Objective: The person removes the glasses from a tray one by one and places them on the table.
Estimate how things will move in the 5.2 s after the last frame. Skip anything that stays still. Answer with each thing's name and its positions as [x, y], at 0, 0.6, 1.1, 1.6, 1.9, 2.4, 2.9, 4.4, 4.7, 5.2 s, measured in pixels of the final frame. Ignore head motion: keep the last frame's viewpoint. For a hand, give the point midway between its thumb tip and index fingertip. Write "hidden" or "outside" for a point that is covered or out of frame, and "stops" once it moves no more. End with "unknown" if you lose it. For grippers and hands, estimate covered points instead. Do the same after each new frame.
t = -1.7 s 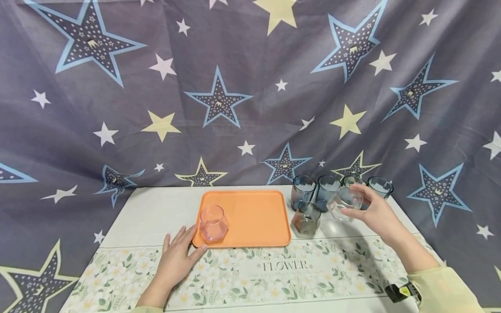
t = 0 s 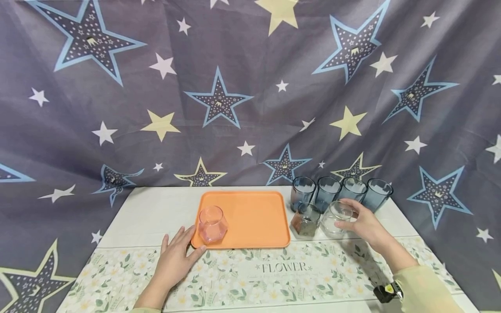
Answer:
right hand: [331, 210] [330, 209] [328, 209] [329, 209] [331, 206] [325, 195] [298, 193] [217, 206] [210, 209] [206, 213]

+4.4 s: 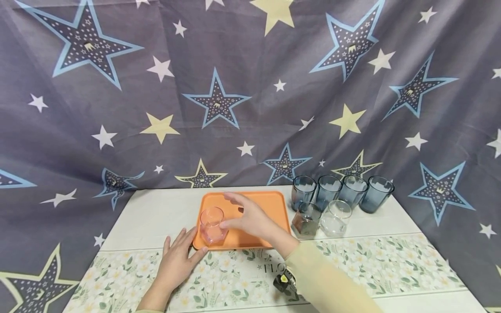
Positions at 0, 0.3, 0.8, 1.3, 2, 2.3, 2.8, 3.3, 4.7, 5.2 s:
pale pink faceted glass: [213, 226] [213, 226] [213, 226] [214, 226] [214, 226] [216, 224] [224, 221] [241, 218] [314, 200] [337, 197]
right hand: [217, 207] [210, 210] [206, 214] [205, 216] [205, 219] [207, 217] [216, 215] [233, 211] [308, 193] [332, 188]

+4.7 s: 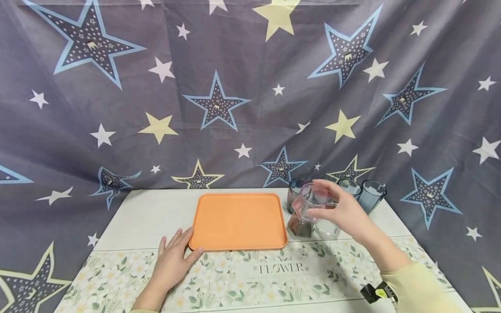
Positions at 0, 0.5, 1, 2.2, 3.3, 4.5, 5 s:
pale pink faceted glass: [310, 202] [332, 199] [352, 196] [368, 206] [359, 220] stops
right hand: [304, 195] [328, 190] [347, 188] [362, 199] [352, 212] [353, 211] [356, 209]

